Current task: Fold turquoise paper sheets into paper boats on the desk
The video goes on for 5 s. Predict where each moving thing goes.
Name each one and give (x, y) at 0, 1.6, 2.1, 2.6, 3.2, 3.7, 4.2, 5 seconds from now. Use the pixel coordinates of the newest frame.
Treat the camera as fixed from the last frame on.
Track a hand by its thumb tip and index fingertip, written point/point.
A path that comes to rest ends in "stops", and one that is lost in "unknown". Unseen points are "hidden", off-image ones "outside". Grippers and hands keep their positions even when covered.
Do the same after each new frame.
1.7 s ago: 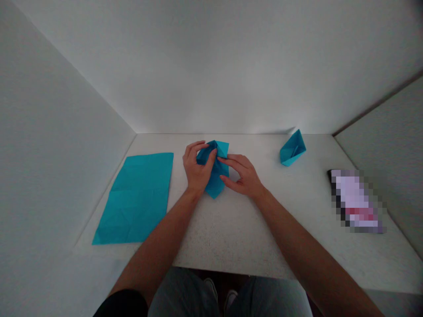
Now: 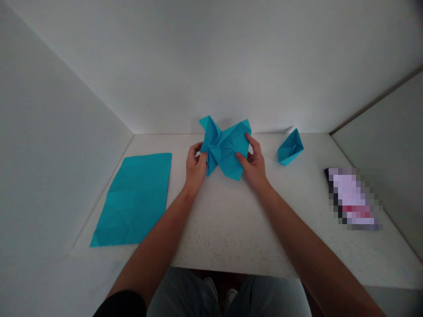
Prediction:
turquoise origami paper: (223, 148) (210, 264) (203, 184) (200, 144) (230, 148) (219, 149) (225, 155) (224, 187)
left hand: (206, 148)/(204, 146) (236, 227)/(236, 219) unknown
right hand: (236, 153)/(246, 133) (241, 157)/(206, 178) unknown

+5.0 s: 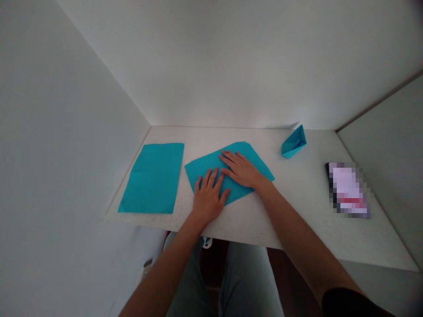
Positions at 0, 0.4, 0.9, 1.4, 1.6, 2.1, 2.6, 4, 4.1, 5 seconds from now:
turquoise origami paper: (229, 174) (223, 175) (221, 175) (174, 166) (165, 174) (159, 180) stops
turquoise origami paper: (294, 143) (294, 143) (294, 143) (294, 143) (294, 143) (294, 143) (296, 144) (250, 143) (251, 142) (256, 142)
left hand: (227, 189)/(224, 173) (213, 179)/(199, 163) (199, 169)/(190, 162) (140, 172)/(139, 174) (127, 191)/(130, 194) (152, 176)/(141, 171) (289, 158)/(288, 158) (238, 159)/(243, 158) (241, 159)/(243, 155) (237, 152)/(239, 152)
right hand: (221, 169)/(217, 156) (233, 155)/(242, 142) (231, 155)/(239, 141) (231, 153)/(234, 136) (230, 154)/(231, 141) (227, 156)/(225, 154) (225, 158)/(225, 160) (255, 137)/(251, 138) (259, 135)/(251, 137) (265, 133)/(251, 136)

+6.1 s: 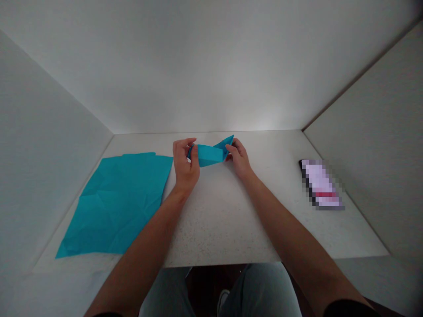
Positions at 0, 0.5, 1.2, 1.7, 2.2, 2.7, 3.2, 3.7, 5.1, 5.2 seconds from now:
turquoise origami paper: (212, 153) (217, 152) (219, 151) (215, 147) (220, 148) (217, 158) (214, 160) (210, 161) (220, 144) (220, 138)
left hand: (196, 146)/(194, 141) (221, 160)/(213, 160) (215, 157)/(211, 159) (220, 163)/(218, 162) (225, 169)/(225, 168) (204, 157)/(205, 148) (203, 159)/(200, 148) (201, 157)/(195, 148) (188, 140)/(186, 145) (184, 139)/(183, 145)
right hand: (225, 144)/(226, 147) (227, 143)/(227, 142) (230, 139)/(227, 141) (226, 146)/(222, 139) (222, 146)/(221, 134) (225, 143)/(217, 141) (221, 148)/(215, 144) (218, 151)/(213, 153) (244, 135)/(240, 139) (247, 134)/(242, 139)

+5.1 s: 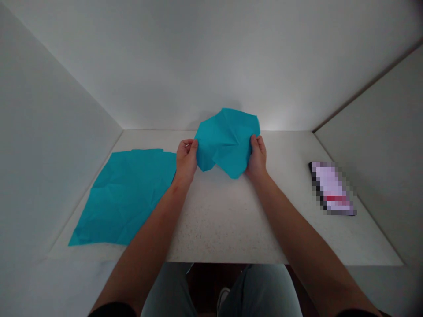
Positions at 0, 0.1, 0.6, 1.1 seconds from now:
turquoise origami paper: (227, 143) (228, 137) (222, 145) (238, 166)
left hand: (196, 138)/(193, 143) (192, 137)/(190, 142) (177, 135)/(177, 139) (182, 137)/(179, 136)
right hand: (253, 134)/(248, 139) (256, 133)/(250, 138) (262, 132)/(257, 142) (273, 147)/(278, 155)

